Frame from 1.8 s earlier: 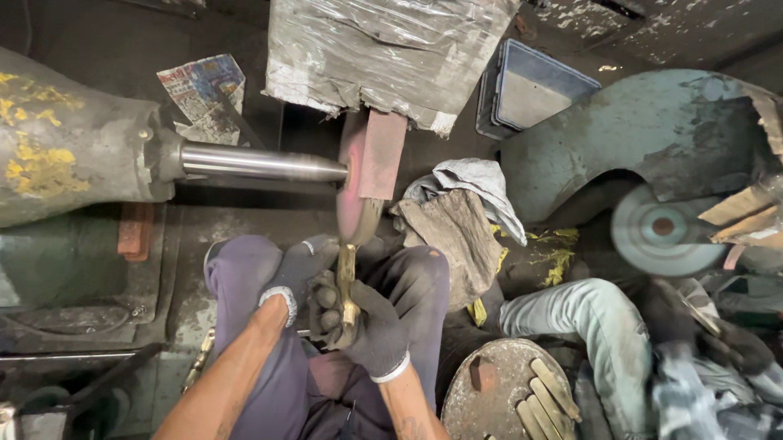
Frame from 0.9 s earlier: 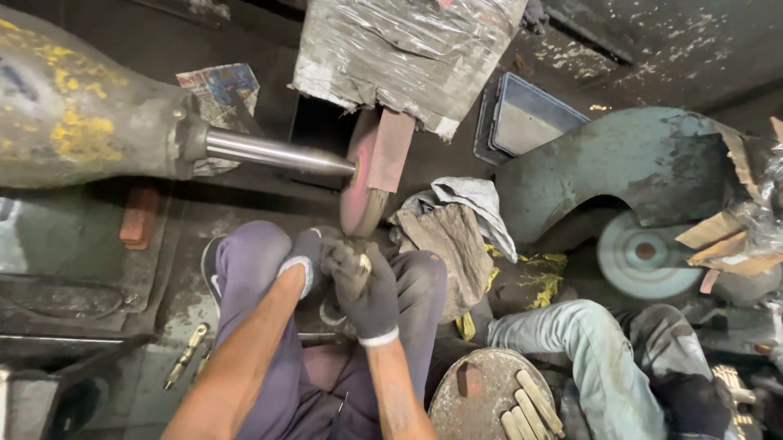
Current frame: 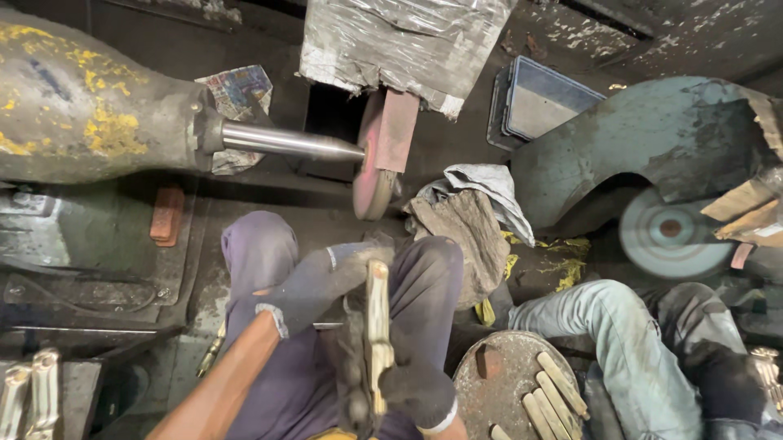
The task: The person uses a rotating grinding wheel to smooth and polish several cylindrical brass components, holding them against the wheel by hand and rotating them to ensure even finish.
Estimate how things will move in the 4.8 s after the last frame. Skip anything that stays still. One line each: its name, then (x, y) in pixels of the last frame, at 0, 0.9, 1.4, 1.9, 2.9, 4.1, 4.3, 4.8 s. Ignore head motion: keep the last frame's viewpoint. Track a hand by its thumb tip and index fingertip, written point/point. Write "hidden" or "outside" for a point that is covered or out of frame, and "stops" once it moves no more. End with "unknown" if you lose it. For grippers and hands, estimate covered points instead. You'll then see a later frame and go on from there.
brass handle: (379, 336) (376, 239) (379, 237) (367, 319) (380, 259) (371, 229) (377, 228) (369, 230)
left hand: (364, 271)/(384, 255) (354, 220)/(361, 216) (352, 221)/(358, 218) (352, 254)/(374, 243) (317, 255)/(332, 239) (331, 218)/(344, 230) (340, 215)/(352, 230) (327, 215)/(334, 228)
right hand: (378, 378)/(345, 336) (383, 221)/(359, 214) (380, 212)/(362, 203) (361, 362)/(336, 326) (406, 274)/(409, 245) (410, 228)/(406, 222) (416, 224)/(410, 222) (407, 219)/(403, 217)

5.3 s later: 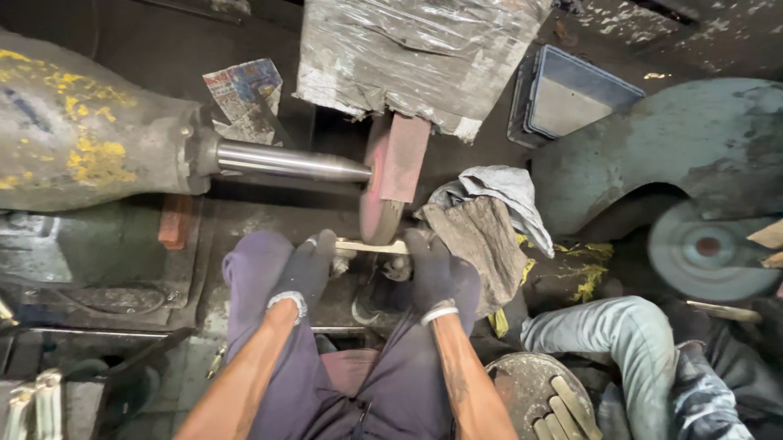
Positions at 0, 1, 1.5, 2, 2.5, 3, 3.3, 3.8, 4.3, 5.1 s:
brass handle: (371, 247) (384, 246) (383, 271) (352, 254) (349, 245) (356, 243) (347, 235) (366, 365) (302, 370) hidden
left hand: (327, 236)/(331, 242) (342, 230)/(334, 240) (334, 249)/(353, 265) (305, 248)/(322, 243) (306, 233)/(317, 249) (313, 238)/(315, 232) (312, 223)/(323, 247) (342, 287)/(365, 289) (276, 404)/(280, 390) (354, 257)/(349, 243)
right hand: (413, 236)/(409, 235) (424, 238)/(415, 240) (422, 284)/(419, 266) (392, 269)/(389, 257) (387, 241)/(381, 236) (393, 238)/(391, 233) (386, 228)/(380, 235) outside/(345, 395) outside/(289, 393) (409, 359)/(433, 327)

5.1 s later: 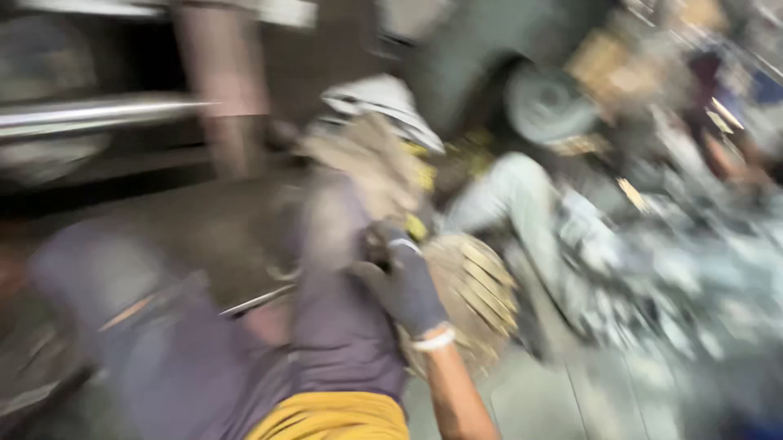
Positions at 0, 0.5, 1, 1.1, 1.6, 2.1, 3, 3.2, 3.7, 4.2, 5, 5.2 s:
brass handle: hidden (486, 348) (508, 325) (505, 306) (344, 228) (299, 177) (299, 174) (325, 198) (273, 244) (251, 179) (258, 170) (258, 170)
left hand: (288, 198)/(280, 188) (371, 186)/(362, 180) (333, 252)/(336, 251) (332, 282)/(342, 281) (279, 239)/(298, 225) (259, 205)/(275, 201) (256, 191)/(274, 181) (299, 238)/(304, 231) (224, 231)/(237, 201) (216, 172)/(217, 142) (228, 139)/(233, 135) (233, 138)/(236, 147)
right hand: (361, 266)/(375, 232) (484, 338)/(487, 329) (514, 322)/(516, 319) (518, 316)/(518, 302) (380, 233)/(382, 203) (317, 156)/(325, 138) (324, 161)/(327, 137) (312, 205)/(321, 197) (302, 270)/(305, 228) (295, 206)/(298, 171) (287, 196)/(284, 196) (286, 195)/(285, 203)

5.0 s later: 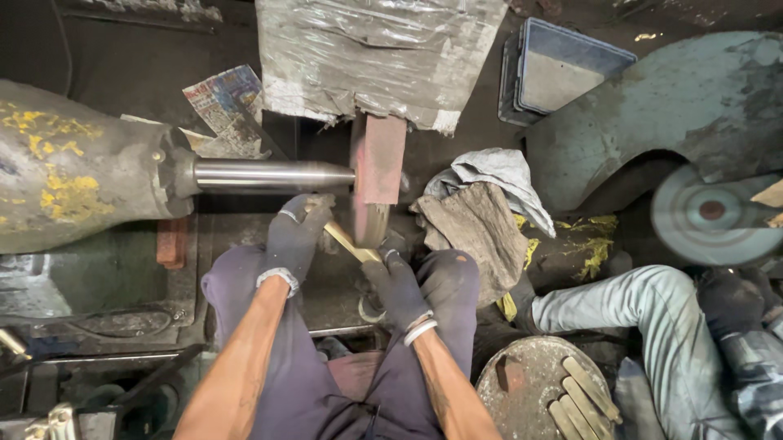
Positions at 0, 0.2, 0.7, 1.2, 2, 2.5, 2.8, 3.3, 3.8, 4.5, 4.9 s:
brass handle: (346, 241) (346, 239) (345, 240) (346, 239) (346, 244) (350, 239) (353, 271) (419, 361) (424, 346) (355, 264) (352, 247)
reddish polishing compound block: (510, 374) (510, 374) (510, 374) (510, 374) (510, 374) (510, 374) (510, 374) (510, 374) (510, 374) (486, 340) (366, 267)
left hand: (326, 208)/(329, 201) (329, 205)/(329, 209) (324, 218)/(324, 198) (329, 209)/(332, 210) (330, 215)/(330, 200) (337, 201)/(337, 212) (328, 231)/(342, 224) (418, 389)/(428, 319) (398, 347)/(403, 309) (321, 277)/(319, 260) (327, 252)/(328, 231)
right hand: (367, 264)/(363, 262) (366, 263)/(363, 268) (369, 271)/(375, 255) (366, 265)/(366, 269) (371, 273)/(368, 266) (369, 262)/(361, 267) (372, 312)/(371, 299) (404, 392)/(427, 355) (460, 384)/(478, 353) (488, 360)/(486, 323) (369, 274)/(360, 272)

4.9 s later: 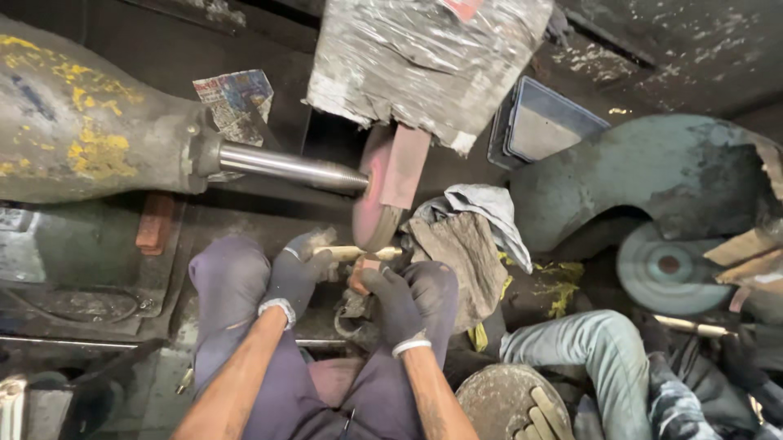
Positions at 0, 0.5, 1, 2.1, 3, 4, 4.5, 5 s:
brass handle: (352, 253) (354, 250) (361, 273) (364, 261) (361, 267) (367, 256) (356, 255) (375, 268)
reddish polishing compound block: (363, 274) (362, 269) (496, 367) (493, 412) stops
left hand: (328, 254)/(330, 235) (329, 251)/(329, 231) (326, 275)/(329, 251) (328, 271)/(331, 245) (339, 267)/(340, 248) (343, 257)/(337, 240) (333, 257)/(330, 238) (341, 266)/(348, 256)
right hand: (367, 280)/(358, 277) (365, 270)/(357, 263) (487, 370)/(494, 361) (392, 263)/(388, 245) (394, 261)/(393, 248) (400, 250)/(392, 243) (390, 249)/(380, 242) (402, 277)/(399, 267)

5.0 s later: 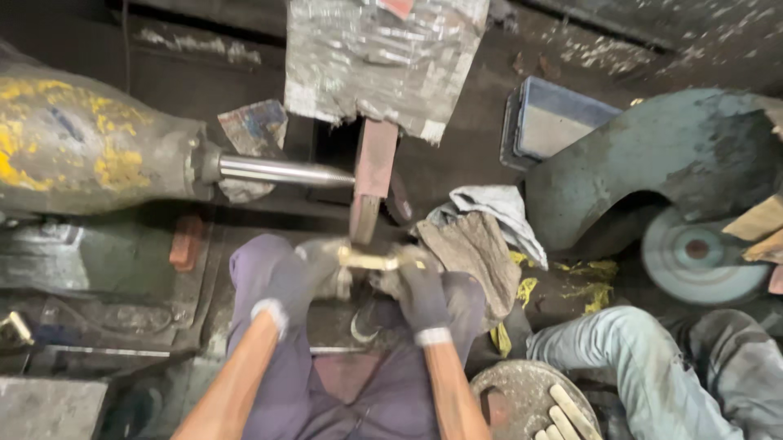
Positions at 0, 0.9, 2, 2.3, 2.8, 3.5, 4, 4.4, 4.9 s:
brass handle: (373, 262) (393, 290) (384, 256) (382, 254) (377, 251) (368, 284) (384, 355) (364, 279) (378, 257)
left hand: (336, 259)/(345, 251) (347, 266)/(367, 261) (346, 244)/(361, 243) (347, 240)/(360, 241) (346, 233)/(359, 240) (327, 242)/(347, 241) (338, 293)/(367, 283) (304, 274)/(319, 258) (331, 248)/(344, 250)
right hand: (403, 271)/(400, 261) (406, 314)/(415, 277) (396, 261)/(402, 249) (395, 257)/(397, 249) (396, 254)/(393, 251) (370, 314)/(377, 292) (392, 404)/(424, 355) (398, 291)/(400, 279) (406, 264)/(407, 254)

